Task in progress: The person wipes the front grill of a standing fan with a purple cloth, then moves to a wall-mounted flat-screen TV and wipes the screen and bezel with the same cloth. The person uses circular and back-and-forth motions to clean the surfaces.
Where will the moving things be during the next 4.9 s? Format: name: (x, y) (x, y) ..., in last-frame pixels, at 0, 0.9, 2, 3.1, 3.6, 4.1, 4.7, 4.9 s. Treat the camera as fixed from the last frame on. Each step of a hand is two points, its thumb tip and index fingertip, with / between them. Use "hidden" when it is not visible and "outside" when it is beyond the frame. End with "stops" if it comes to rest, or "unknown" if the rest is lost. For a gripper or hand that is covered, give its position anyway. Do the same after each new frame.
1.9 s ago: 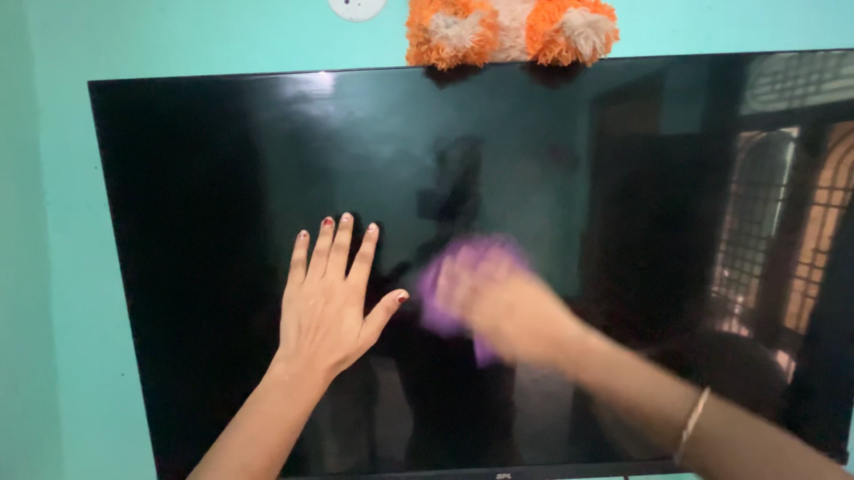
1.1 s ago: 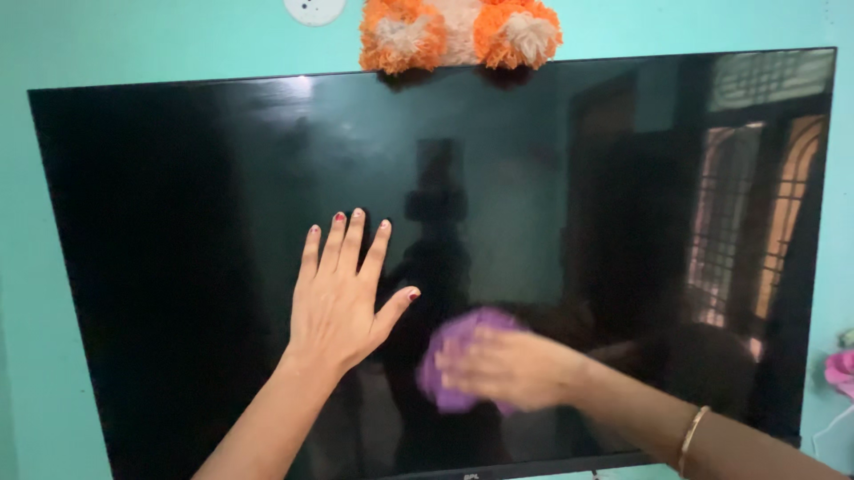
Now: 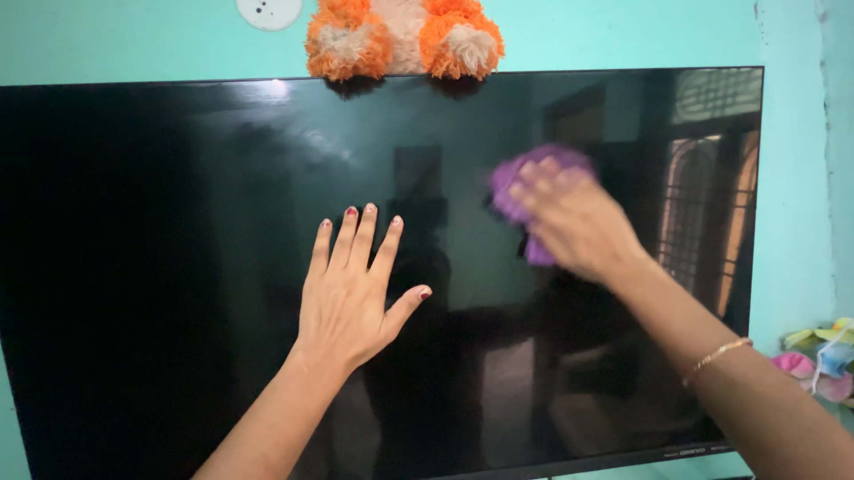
purple cloth: (542, 197) (627, 198) (563, 264) (702, 184) (729, 151) (544, 279) (677, 271) (565, 315)
left hand: (427, 286)/(393, 216) (464, 289)/(432, 219) (531, 297)/(501, 225) (530, 278)/(501, 210) (526, 278)/(497, 212) (533, 279)/(504, 214) (506, 294)/(476, 228) (521, 296)/(493, 230)
right hand: (533, 224)/(517, 185) (594, 214)/(605, 169) (559, 292)/(540, 255) (669, 184)/(698, 152) (705, 149)/(730, 113) (525, 301)/(515, 263) (648, 283)/(672, 248) (550, 348)/(541, 305)

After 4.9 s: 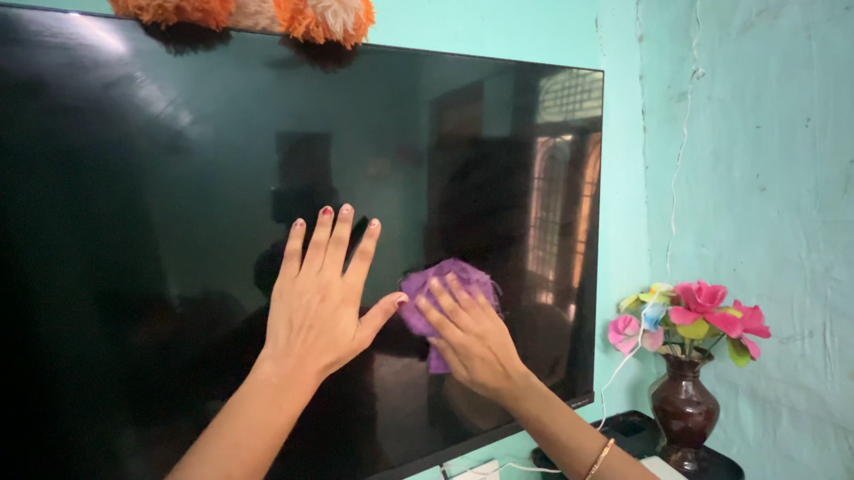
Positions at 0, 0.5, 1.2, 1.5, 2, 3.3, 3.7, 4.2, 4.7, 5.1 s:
purple cloth: (448, 307) (562, 289) (579, 184) (595, 216) (602, 108) (559, 398) (521, 424) (545, 419) (545, 426) (447, 474)
left hand: (401, 293)/(368, 221) (385, 302)/(350, 230) (411, 313)/(379, 241) (406, 305)/(375, 230) (397, 317)/(366, 234) (426, 460)/(395, 377) outside/(408, 416) outside/(362, 461) outside outside
right hand: (435, 342)/(425, 299) (544, 296)/(566, 267) (562, 197)/(577, 163) (580, 218)/(599, 191) (586, 107)/(602, 74) (545, 395)/(566, 373) (506, 429)/(527, 398) (532, 419)/(557, 398) (532, 433)/(548, 404) outside/(433, 454)

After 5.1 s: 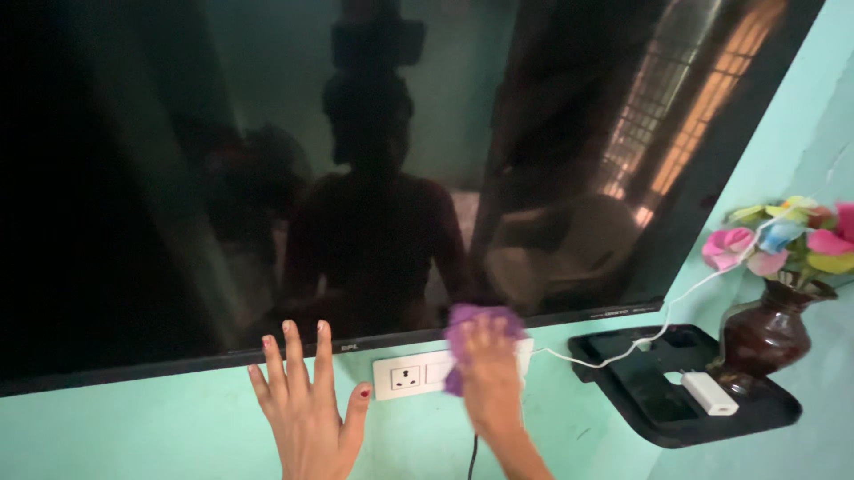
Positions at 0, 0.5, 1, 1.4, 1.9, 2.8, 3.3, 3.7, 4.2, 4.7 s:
purple cloth: (482, 341) (455, 350) (449, 355) (422, 359) (352, 368) (252, 378) (270, 371) (227, 380) (104, 405) outside
left hand: (366, 380)/(319, 331) (308, 405)/(257, 357) (237, 405)/(192, 354) (154, 443)/(108, 382) (117, 452)/(77, 387) (13, 472)/outside outside outside outside outside
right hand: (468, 359)/(472, 321) (428, 372)/(440, 331) (433, 364)/(450, 335) (402, 367)/(411, 337) (345, 379)/(349, 350) (239, 395)/(241, 362) (251, 388)/(257, 357) (211, 405)/(212, 366) (100, 424)/(95, 388) outside

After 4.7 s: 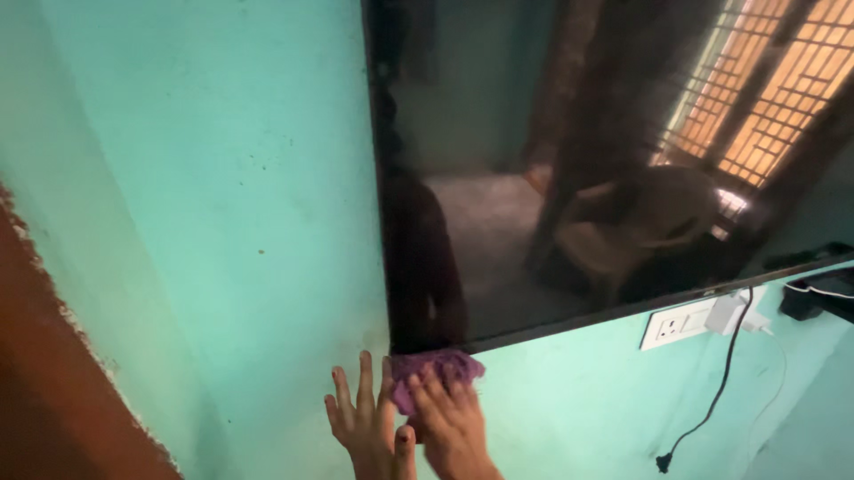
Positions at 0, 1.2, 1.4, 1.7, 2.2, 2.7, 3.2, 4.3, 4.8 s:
purple cloth: (432, 383) (440, 352) (553, 307) (491, 321) (592, 246) (542, 204) (462, 217) (742, 173) (550, 291)
left hand: (409, 424)/(383, 360) (400, 429)/(362, 352) (401, 422)/(364, 348) (405, 424)/(366, 346) (417, 415)/(371, 344) (447, 404)/(396, 334) (477, 389)/(413, 315) (542, 372)/(477, 310) (558, 363)/(498, 305)
right hand: (420, 413)/(419, 380) (437, 381)/(420, 345) (536, 322)/(543, 281) (476, 341)/(467, 301) (560, 266)/(576, 221) (543, 235)/(512, 194) (453, 255)/(413, 218) (697, 188)/(730, 144) (533, 312)/(525, 281)

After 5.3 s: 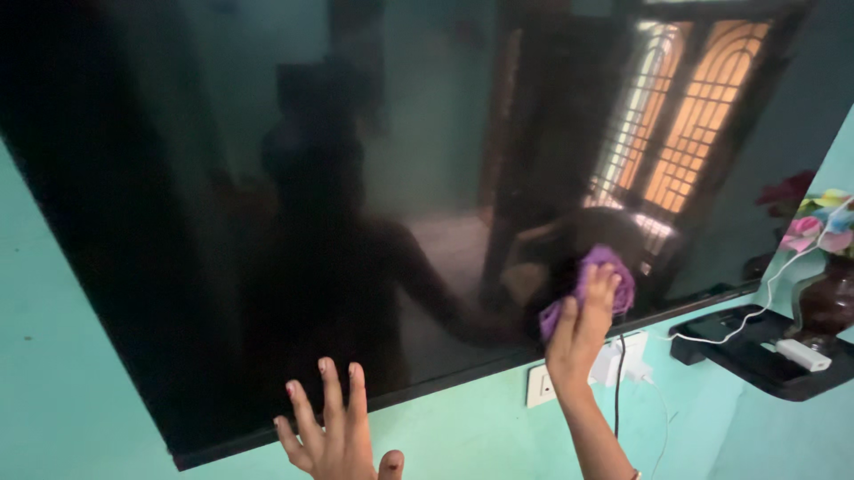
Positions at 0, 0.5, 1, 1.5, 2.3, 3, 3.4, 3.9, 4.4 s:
purple cloth: (592, 291) (516, 302) (609, 259) (630, 219) (628, 175) (626, 124) (758, 117) (727, 53) (822, 157)
left hand: (407, 432)/(352, 369) (472, 422)/(413, 358) (486, 404)/(429, 344) (477, 379)/(425, 315) (474, 375)/(425, 307) (580, 336)/(527, 262) (613, 317)/(556, 249) (651, 306)/(590, 240) (669, 309)/(607, 249)
right hand: (571, 302)/(592, 270) (502, 322)/(492, 292) (587, 272)/(615, 240) (609, 232)/(617, 195) (603, 192)/(615, 154) (602, 157)/(604, 111) (736, 117)/(762, 89) (694, 86)/(709, 34) (818, 148)/(848, 128)

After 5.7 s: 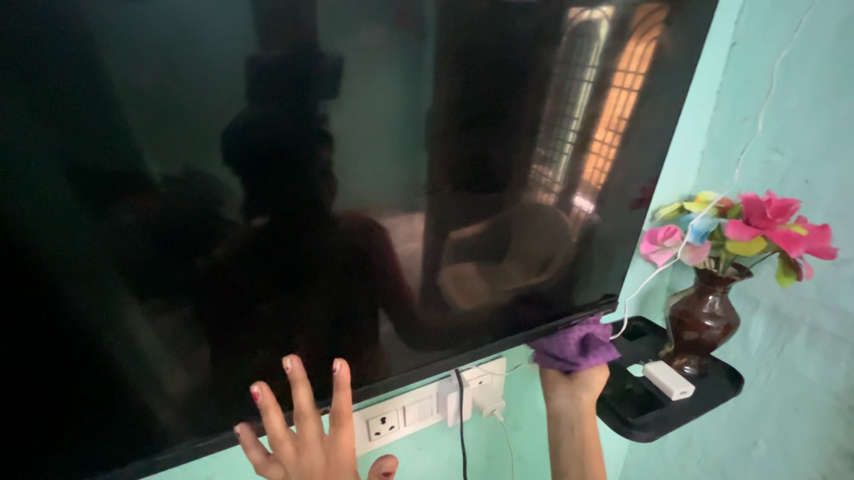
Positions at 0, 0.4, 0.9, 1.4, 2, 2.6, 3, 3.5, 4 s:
purple cloth: (574, 347) (504, 362) (449, 386) (357, 426) (240, 472) outside outside outside outside
left hand: (400, 439)/(339, 367) (396, 449)/(333, 379) (374, 470)/(314, 403) outside/(221, 450) outside outside outside outside outside
right hand: (599, 332)/(581, 316) (474, 365)/(530, 333) (420, 415)/(470, 356) (326, 466)/(378, 390) outside/(279, 430) outside outside outside outside

